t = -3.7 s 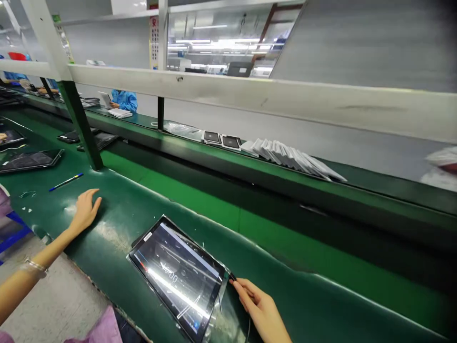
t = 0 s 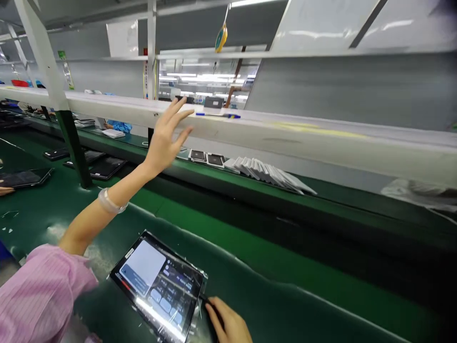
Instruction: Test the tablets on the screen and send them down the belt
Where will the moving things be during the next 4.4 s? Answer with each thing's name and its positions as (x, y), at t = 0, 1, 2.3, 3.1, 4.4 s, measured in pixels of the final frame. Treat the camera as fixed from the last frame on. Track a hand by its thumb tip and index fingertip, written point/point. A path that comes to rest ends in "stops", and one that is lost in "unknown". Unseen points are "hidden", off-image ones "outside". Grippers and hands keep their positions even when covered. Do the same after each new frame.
black plug-in cable: (206, 301) (203, 294) (200, 297) hidden (216, 270)
left hand: (190, 131)/(192, 118) (136, 309)/(155, 289) outside/(173, 319) (176, 328)/(188, 293) (164, 253)/(172, 243)

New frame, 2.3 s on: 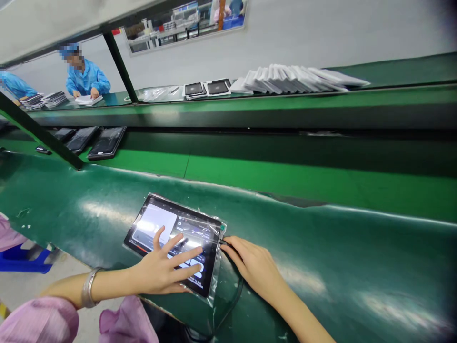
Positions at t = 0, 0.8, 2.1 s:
black plug-in cable: (224, 242) hidden (237, 213)
left hand: (187, 293)/(198, 268) (203, 274)/(209, 243) (174, 212)/(181, 200)

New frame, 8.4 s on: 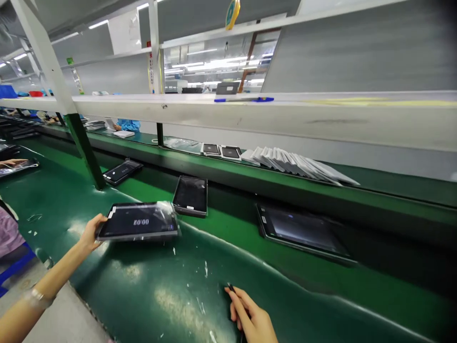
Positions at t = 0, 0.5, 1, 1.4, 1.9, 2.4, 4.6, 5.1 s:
black plug-in cable: (231, 289) (214, 316) (211, 320) (205, 314) (207, 319) (204, 319) hidden (235, 297)
black tablet in clear film: hidden (162, 302) (163, 297) (164, 293) (171, 292) stops
right hand: (229, 295)/(223, 299) (212, 317)/(220, 329) (209, 322)/(215, 335) (204, 316)/(208, 331) (205, 317)/(208, 328) (204, 321)/(205, 331) unknown

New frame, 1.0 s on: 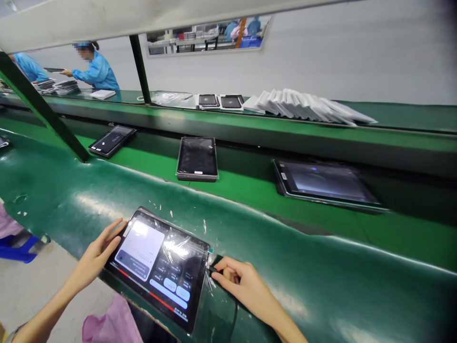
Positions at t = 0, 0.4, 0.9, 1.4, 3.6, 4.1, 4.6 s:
black plug-in cable: (213, 269) (207, 265) (209, 271) (206, 268) hidden (237, 249) (237, 248)
left hand: (121, 236)/(123, 219) (138, 256)/(125, 216) (152, 268)/(137, 219) (155, 306)/(170, 275) (169, 270)/(165, 247) (164, 265)/(169, 244) (141, 263)/(147, 249)
right hand: (211, 271)/(217, 279) (206, 267)/(210, 277) stops

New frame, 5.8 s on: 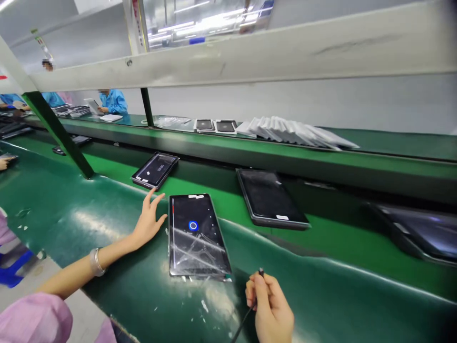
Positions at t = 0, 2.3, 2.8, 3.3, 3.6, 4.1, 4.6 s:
black plug-in cable: (261, 273) hidden (211, 256) (203, 261) (203, 262) (201, 260) (200, 259)
black tablet in clear film: (196, 235) (236, 189) stops
black tablet in clear film: (156, 170) (165, 164) (160, 197) (152, 258) (153, 256) (153, 251) (154, 250)
left hand: (164, 221)/(163, 198) (154, 161)/(149, 161) unknown

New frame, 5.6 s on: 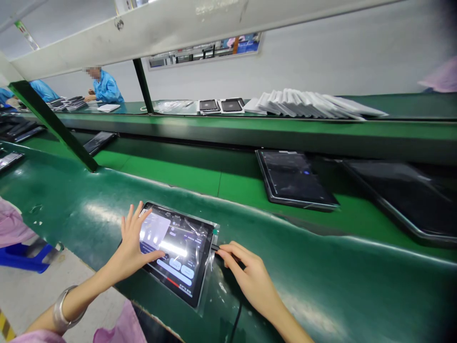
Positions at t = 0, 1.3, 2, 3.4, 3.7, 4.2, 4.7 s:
black plug-in cable: (216, 248) (215, 249) (254, 255) (233, 237) stops
left hand: (160, 245)/(150, 210) (181, 290)/(188, 270) (186, 273)/(195, 256) (172, 213)/(180, 209) (172, 211)/(178, 204) (151, 209)/(159, 203) (157, 212)/(165, 204)
right hand: (220, 249)/(217, 257) (219, 254)/(213, 249) (258, 263)/(251, 257) (235, 242)/(232, 240) stops

